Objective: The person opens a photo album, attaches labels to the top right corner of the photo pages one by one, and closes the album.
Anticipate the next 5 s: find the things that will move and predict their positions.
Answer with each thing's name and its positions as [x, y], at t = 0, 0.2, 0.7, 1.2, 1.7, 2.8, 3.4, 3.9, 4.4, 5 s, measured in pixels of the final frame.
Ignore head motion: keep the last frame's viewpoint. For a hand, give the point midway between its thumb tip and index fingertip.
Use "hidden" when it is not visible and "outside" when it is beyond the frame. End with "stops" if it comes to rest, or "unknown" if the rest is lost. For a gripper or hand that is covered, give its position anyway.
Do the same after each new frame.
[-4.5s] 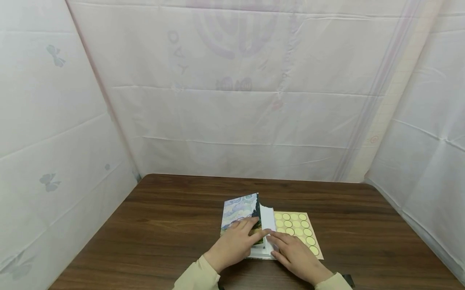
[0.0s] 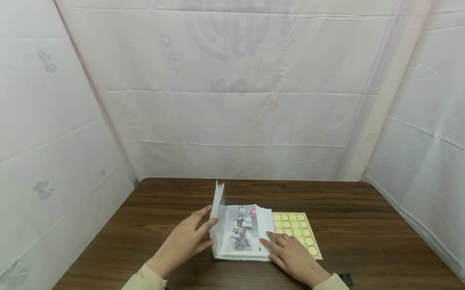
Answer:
photo album with painted landscape cover: [240, 230] [239, 230] [235, 230] [230, 230] [225, 231] stops
left hand: [210, 233] [206, 233] [201, 234] [189, 236] [180, 239] [172, 250] [173, 254] [173, 255] [175, 255] [198, 247]

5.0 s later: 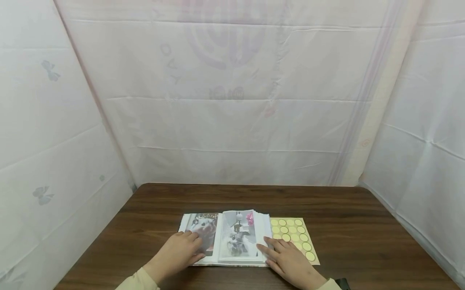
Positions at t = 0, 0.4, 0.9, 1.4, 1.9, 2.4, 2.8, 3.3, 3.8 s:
left hand: [195, 252] [214, 247] [236, 242] [239, 249] [237, 253] stops
right hand: [255, 254] [255, 254] [256, 254] [256, 254] [264, 246] [275, 243] stops

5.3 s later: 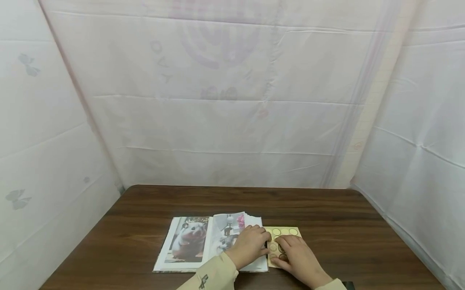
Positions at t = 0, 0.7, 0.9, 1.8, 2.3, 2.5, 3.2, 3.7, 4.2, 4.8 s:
left hand: [264, 249] [265, 250] [266, 249] [266, 250] [266, 251] [266, 251] [266, 253] [265, 255] [264, 258] [255, 249]

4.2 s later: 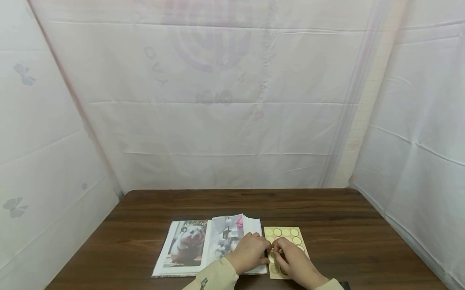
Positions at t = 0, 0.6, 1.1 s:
left hand: [263, 260] [254, 251] [232, 249]

